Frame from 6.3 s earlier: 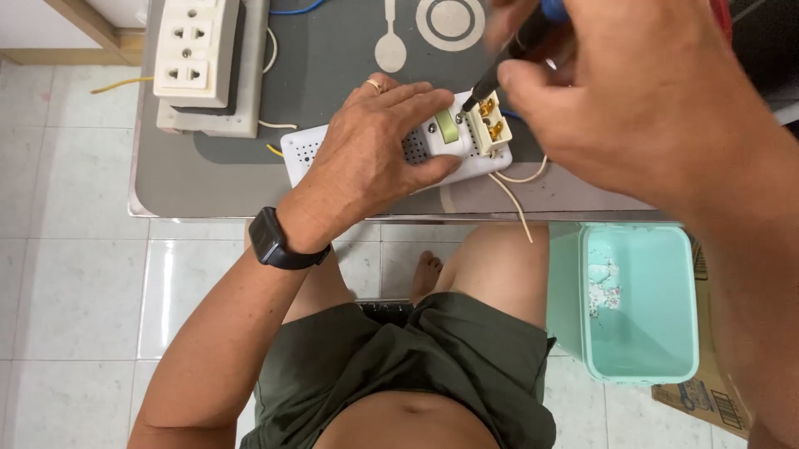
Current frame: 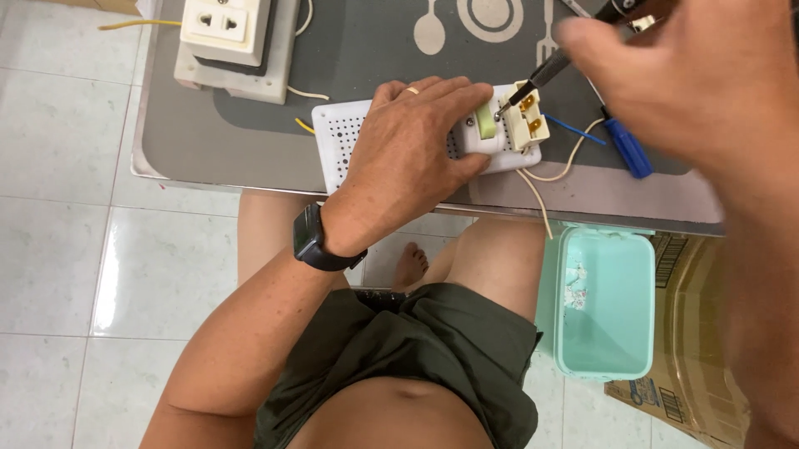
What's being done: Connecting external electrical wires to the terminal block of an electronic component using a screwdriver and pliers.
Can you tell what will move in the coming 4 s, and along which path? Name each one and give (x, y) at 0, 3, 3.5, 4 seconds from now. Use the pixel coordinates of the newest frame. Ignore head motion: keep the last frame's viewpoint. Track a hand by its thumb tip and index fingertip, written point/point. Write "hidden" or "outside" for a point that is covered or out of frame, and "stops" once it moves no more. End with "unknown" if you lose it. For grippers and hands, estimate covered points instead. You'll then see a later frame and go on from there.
black precision screwdriver with blue cap: (568, 52) hidden hidden (524, 81)
white perforated board with switch and fuse holder: (431, 137) (433, 144) (448, 139) (455, 143)
left hand: (480, 157)/(486, 98) (484, 151)/(479, 82) (490, 151)/(483, 115) (461, 128)/(476, 56)

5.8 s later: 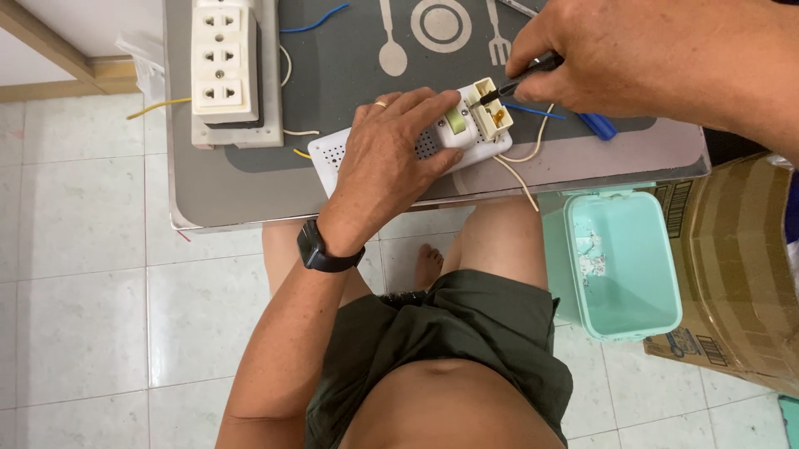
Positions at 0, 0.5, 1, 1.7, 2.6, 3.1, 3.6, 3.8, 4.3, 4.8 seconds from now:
black precision screwdriver with blue cap: (529, 72) (521, 73) (486, 97) (478, 102) (508, 95) (569, 97) (587, 108) (566, 104) (549, 99) (503, 103)
white perforated board with switch and fuse holder: (415, 145) (414, 143) (415, 144) (415, 148) (424, 148) (455, 140) (448, 143) (437, 148) (430, 151) (430, 159)
left hand: (457, 152)/(454, 96) (456, 152)/(455, 97) (458, 152)/(456, 99) (458, 151)/(458, 103) (463, 159)/(458, 83) (489, 144)/(491, 104) (494, 158)/(479, 76) (485, 157)/(462, 92) (481, 157)/(457, 97) (481, 160)/(458, 98)
right hand: (515, 89)/(521, 73) (508, 83)/(520, 84) (524, 81)/(548, 87) (492, 78)/(490, 54) (519, 99)/(534, 66) (567, 106)/(570, 98) (583, 108)/(593, 97) (575, 87)/(587, 106) (560, 67)/(591, 101) (571, 56)/(591, 90)

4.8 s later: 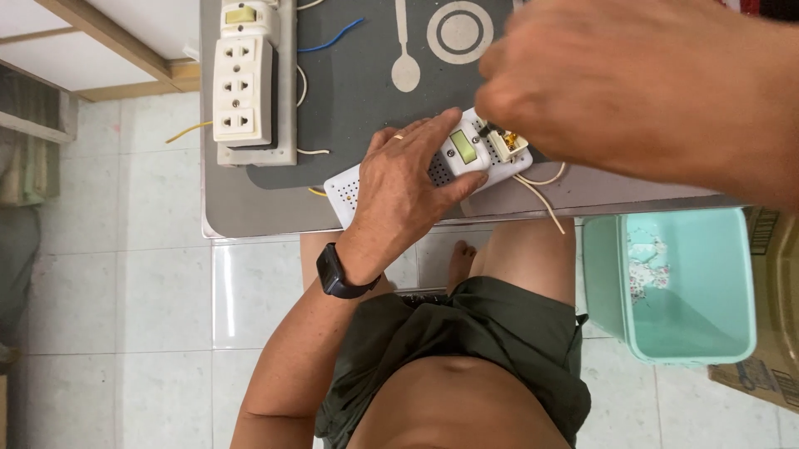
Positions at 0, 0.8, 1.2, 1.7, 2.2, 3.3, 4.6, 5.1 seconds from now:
black precision screwdriver with blue cap: (489, 127) (475, 118) (500, 108) (643, 145) (675, 144) (688, 172) (737, 144) outside
white perforated board with switch and fuse holder: (432, 172) (422, 170) (419, 177) (419, 153) (471, 133) stops
black socket base with brass terminals: hidden hidden hidden outside outside outside (545, 119) (545, 119)
left hand: (480, 178)/(456, 114) (476, 173)/(447, 106) (476, 198)/(446, 107) (450, 177)/(412, 82) (565, 63)/(577, 3) outside outside outside
right hand: (567, 76)/(583, 118) (519, 88)/(553, 100) (500, 93)/(562, 63) (664, 148)/(637, 167) (656, 164)/(644, 156) (664, 173)/(652, 189) (749, 171)/(751, 155) outside

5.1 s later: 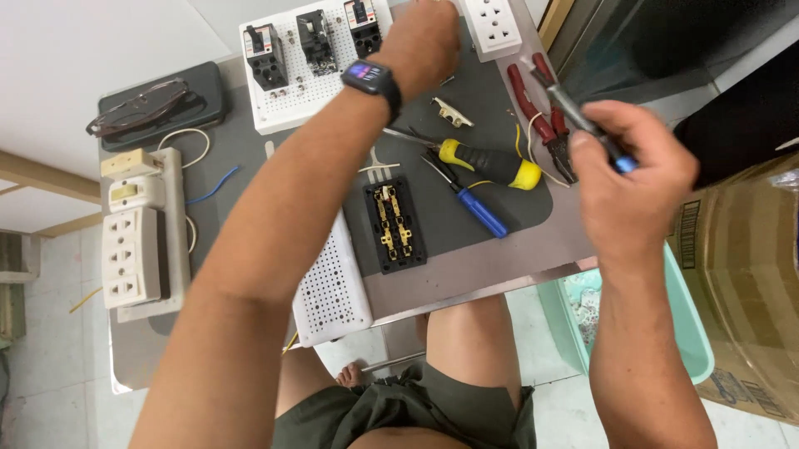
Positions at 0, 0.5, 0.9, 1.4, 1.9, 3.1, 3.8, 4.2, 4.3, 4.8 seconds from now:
black precision screwdriver with blue cap: (579, 118) (567, 116) (573, 121) (552, 179) (440, 226) (447, 218) (439, 211) (417, 213) (410, 215) (404, 214)
small metal screw: hidden hidden hidden hidden (368, 165) (389, 182) (376, 231) (378, 240) stops
left hand: (438, 40)/(440, 55) (453, 32)/(457, 38) (458, 43)/(460, 59) (420, 69)/(419, 86) (355, 167)/(362, 139) (303, 203)/(316, 179) (248, 281)/(257, 272) (253, 282)/(261, 276) stops
right hand: (585, 135)/(587, 111) (576, 125)/(572, 110) (579, 132)/(580, 114) (577, 192)/(569, 178) (452, 241)/(459, 222) (471, 223)/(463, 215) (423, 207)/(430, 205) (404, 211)/(409, 218) (399, 211)/(403, 221) (395, 214)/(406, 230)

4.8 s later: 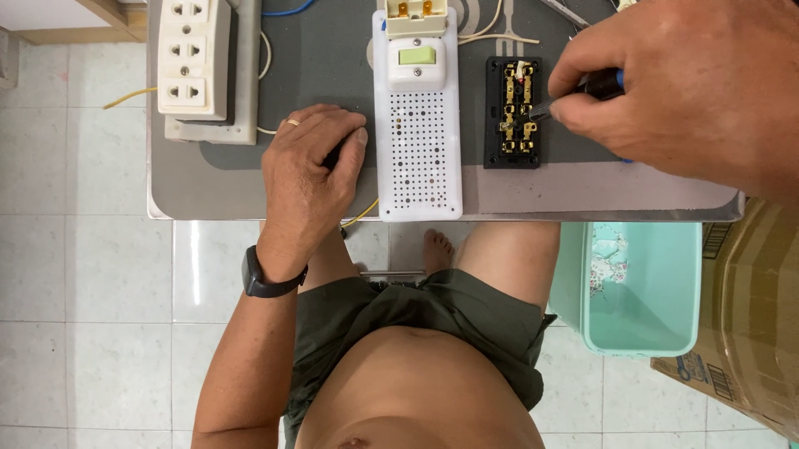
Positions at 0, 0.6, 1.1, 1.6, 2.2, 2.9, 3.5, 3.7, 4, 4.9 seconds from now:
black precision screwdriver with blue cap: (582, 95) (552, 96) (553, 91) (554, 94) (549, 101) (562, 85) (598, 70) (607, 67) (589, 71) (568, 60)
left hand: (354, 131)/(364, 130) (353, 133)/(363, 132) (354, 131)/(366, 133) (359, 132)/(367, 132) (359, 130)/(368, 133) (359, 129)/(368, 134) (384, 141)/(383, 120) (403, 148)/(418, 122) (424, 168)/(466, 149) (458, 213)/(458, 179)
right hand: (570, 92)/(571, 117) (584, 91)/(591, 131) (565, 85)/(542, 109) (561, 93)/(551, 112) (552, 96)/(554, 118) (536, 101)/(587, 85) (553, 89)/(616, 73) (578, 82)/(617, 69) (563, 85)/(540, 60) (544, 81)/(542, 61)

